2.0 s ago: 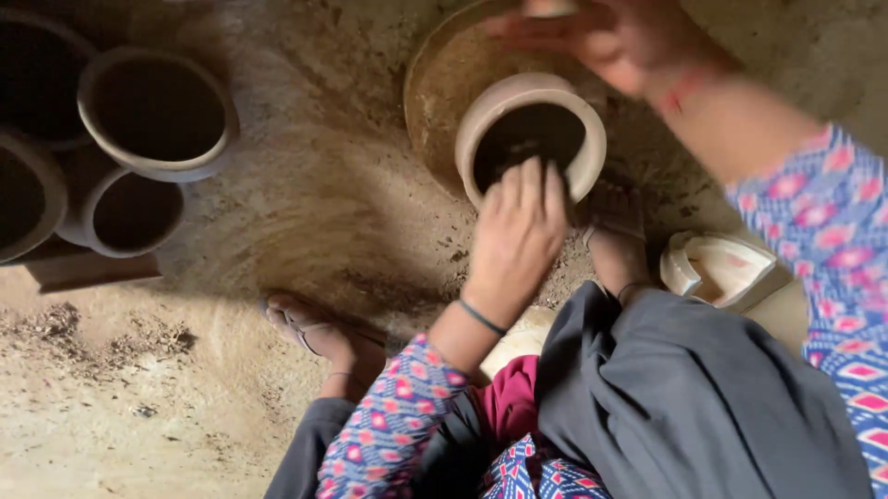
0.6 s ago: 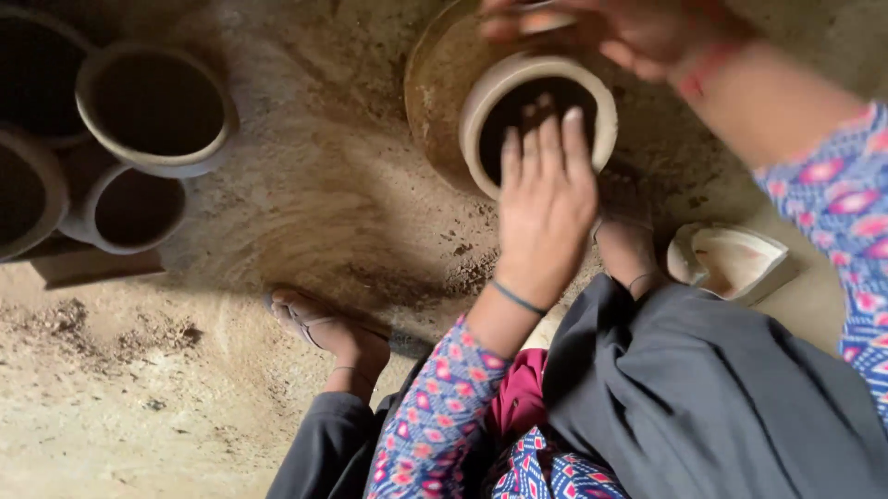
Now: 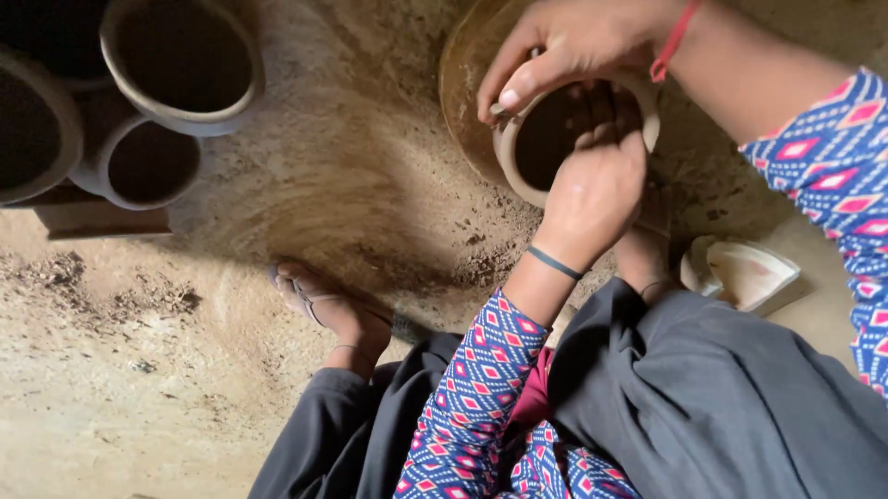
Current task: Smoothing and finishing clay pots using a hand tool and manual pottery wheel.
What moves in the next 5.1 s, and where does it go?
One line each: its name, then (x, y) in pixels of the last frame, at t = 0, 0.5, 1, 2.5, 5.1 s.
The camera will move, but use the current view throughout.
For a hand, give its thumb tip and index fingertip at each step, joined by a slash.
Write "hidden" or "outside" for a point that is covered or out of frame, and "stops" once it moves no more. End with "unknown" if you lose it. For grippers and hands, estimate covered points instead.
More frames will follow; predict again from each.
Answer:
round clay pot: (573, 128) (570, 118) (537, 129) (586, 356) (187, 277)
metal ring scraping tool: (513, 91) (497, 124) (668, 127) hidden hidden
left hand: (627, 161)/(625, 141) (629, 168)/(630, 161) (618, 159)/(586, 99) (539, 368)/(485, 337) (149, 306)/(157, 276)
right hand: (506, 100)/(487, 108) (527, 165)/(487, 153) (684, 143)/(674, 84) (653, 275)/(619, 242) unknown

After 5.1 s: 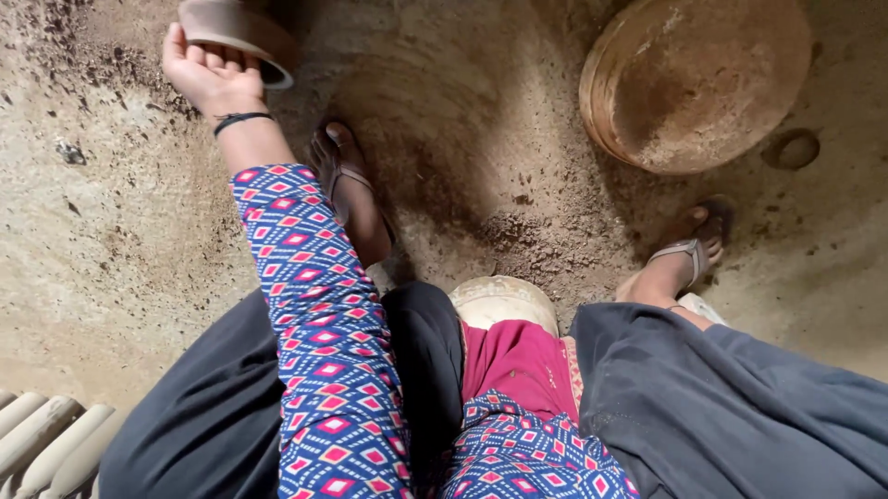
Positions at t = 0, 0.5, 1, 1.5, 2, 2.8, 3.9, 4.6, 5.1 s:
round clay pot: (239, 37) outside (247, 48) stops
round clay pot: hidden hidden hidden (712, 433) outside (664, 485) outside outside (662, 498)
metal ring scraping tool: hidden hidden outside outside outside outside outside (656, 445) outside
left hand: (167, 30)/(194, 14) (179, 11)/outside outside (619, 362)/(667, 363) outside (556, 436)/(599, 410) outside outside (589, 459)/(632, 436)

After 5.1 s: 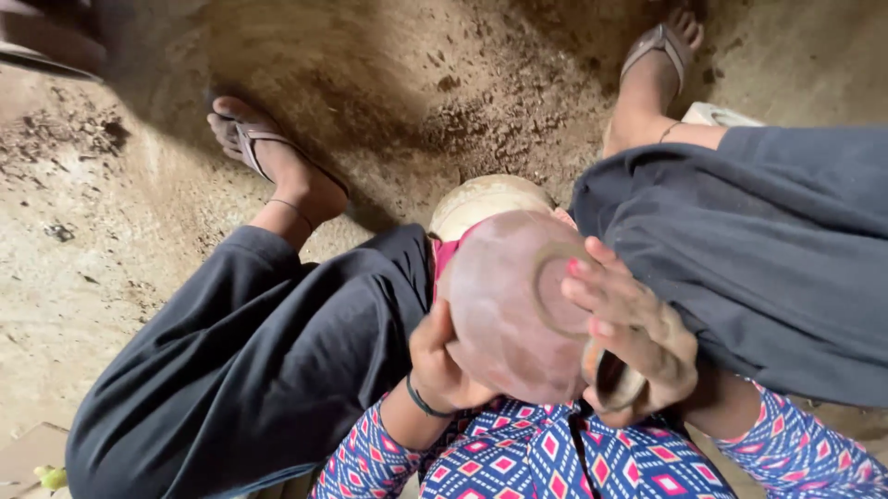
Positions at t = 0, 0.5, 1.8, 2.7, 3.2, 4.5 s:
round clay pot: (524, 305) (565, 336) (531, 301) (533, 308) (518, 296) (521, 284)
metal ring scraping tool: (612, 374) (552, 242) (606, 319) (572, 326) (528, 340) (541, 327)
left hand: (437, 302)/(513, 260) (564, 394)/(603, 360) (450, 267)/(507, 251) (486, 308)/(537, 300) (481, 311)/(546, 283) (550, 376)/(536, 297)
right hand: (587, 381)/(589, 318) (576, 252)/(522, 202) (607, 359)/(585, 248) (534, 434)/(505, 284) (496, 346)/(509, 281) (530, 338)/(514, 280)

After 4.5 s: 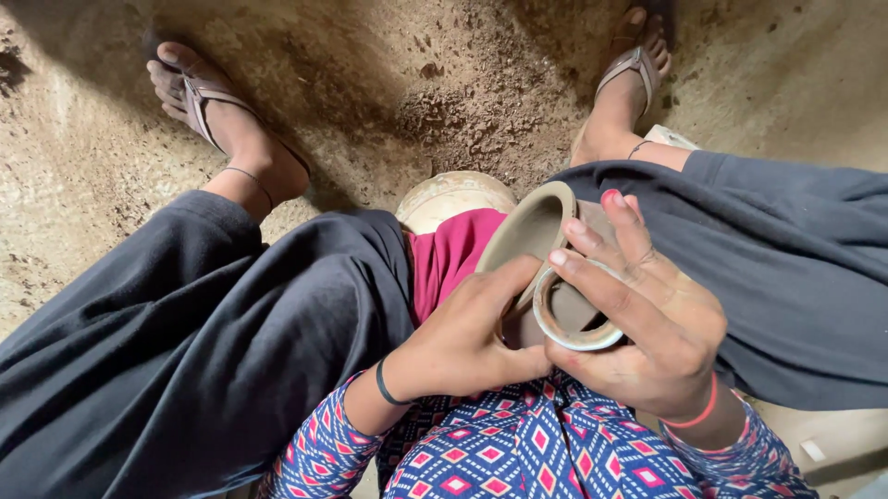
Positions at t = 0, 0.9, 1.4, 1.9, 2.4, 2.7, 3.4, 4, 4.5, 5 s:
round clay pot: (552, 266) (561, 263) (565, 268) (566, 269) (568, 224) (573, 261) (570, 265) (564, 265) (554, 264) (543, 259)
metal ring scraping tool: (580, 305) (596, 316) (609, 327) (730, 262) (691, 330) (596, 317) (586, 319) (589, 312) (612, 329) (626, 334)
left hand: (558, 363)/(552, 285) (543, 348)/(546, 246) (546, 355)/(553, 250) (502, 335)/(534, 223) (583, 309)/(575, 278) (558, 376)/(576, 300) (549, 379)/(567, 310) (556, 379)/(566, 294) (549, 351)/(559, 277) (526, 340)/(543, 237)
right hand: (557, 318)/(569, 252) (550, 315)/(599, 241) (552, 343)/(602, 253) (758, 298)/(757, 209) (657, 382)/(758, 273) (554, 318)/(607, 253) (542, 324)/(587, 262) (544, 329)/(572, 254) (568, 331)/(621, 262) (572, 343)/(621, 280)

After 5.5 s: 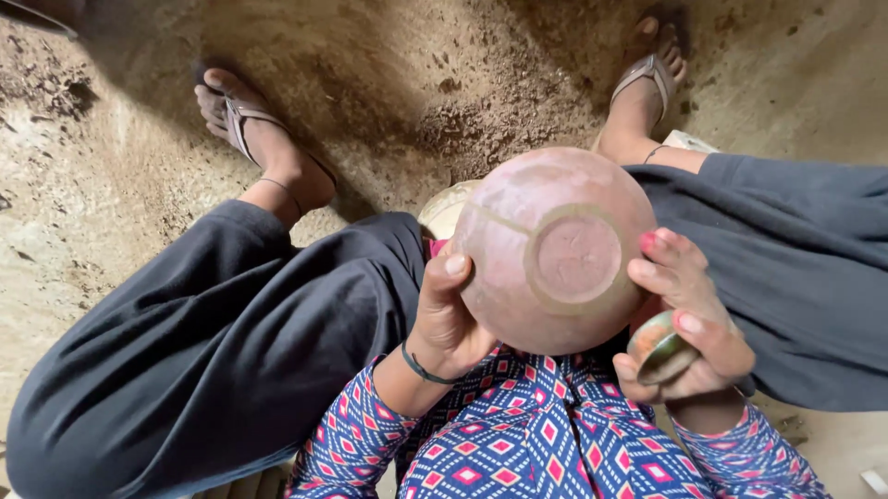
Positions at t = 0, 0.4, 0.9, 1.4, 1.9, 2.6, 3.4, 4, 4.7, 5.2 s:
round clay pot: (554, 249) (549, 238) (549, 261) (598, 304) (566, 280) (562, 279) (540, 262) (580, 316) (587, 288) (560, 272)
metal ring scraping tool: (663, 348) (553, 390) (609, 363) (622, 183) (615, 333) (588, 326) (599, 345) (561, 216) (646, 191) (558, 341)
left hand: (465, 260)/(515, 204) (485, 227)/(529, 198) (475, 282)/(569, 250) (584, 395)/(551, 365) (529, 308)/(588, 300) (532, 297)/(587, 296) (482, 290)/(562, 232) (596, 404)/(556, 380) (511, 305)/(569, 314) (490, 262)/(589, 263)
right hand: (615, 356)/(684, 310) (527, 377)/(538, 348) (573, 359)/(578, 279) (604, 201)/(592, 195) (566, 337)/(608, 246) (544, 335)/(568, 268) (561, 353)/(585, 298) (623, 245)/(604, 198) (649, 197)/(624, 164) (521, 351)/(552, 293)

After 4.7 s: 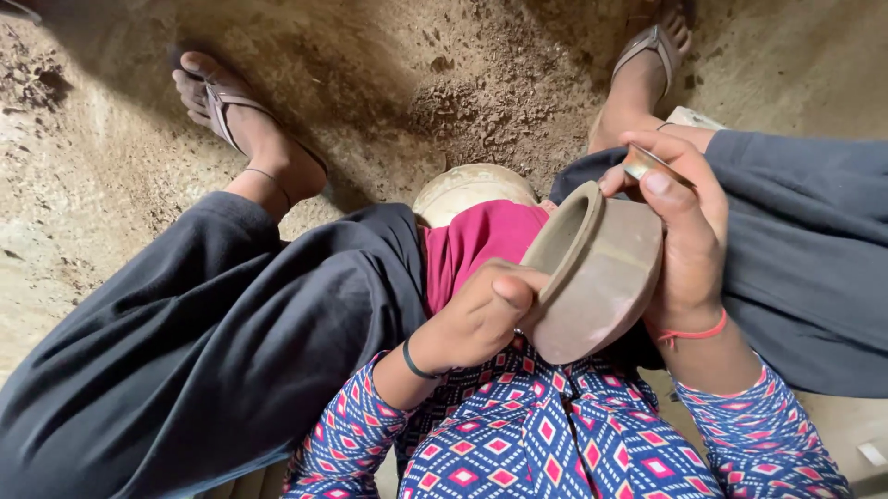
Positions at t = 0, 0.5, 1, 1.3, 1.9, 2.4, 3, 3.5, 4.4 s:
round clay pot: (590, 273) (562, 257) (562, 275) (600, 307) (582, 240) (630, 229) outside outside outside
metal ring scraping tool: (652, 169) (561, 329) (647, 358) (560, 207) (572, 385) (729, 306) outside outside outside
left hand: (510, 293)/(571, 300) (488, 248)/(591, 247) (484, 245)/(578, 230) (598, 407)/(566, 368) (546, 279)/(580, 286) (661, 341)/(617, 297) outside outside outside
right hand: (656, 175)/(629, 140) (522, 340)/(554, 279) (593, 352)/(627, 288) (569, 205)/(550, 204) (584, 354)/(579, 314) (685, 327)/(725, 217) outside outside outside

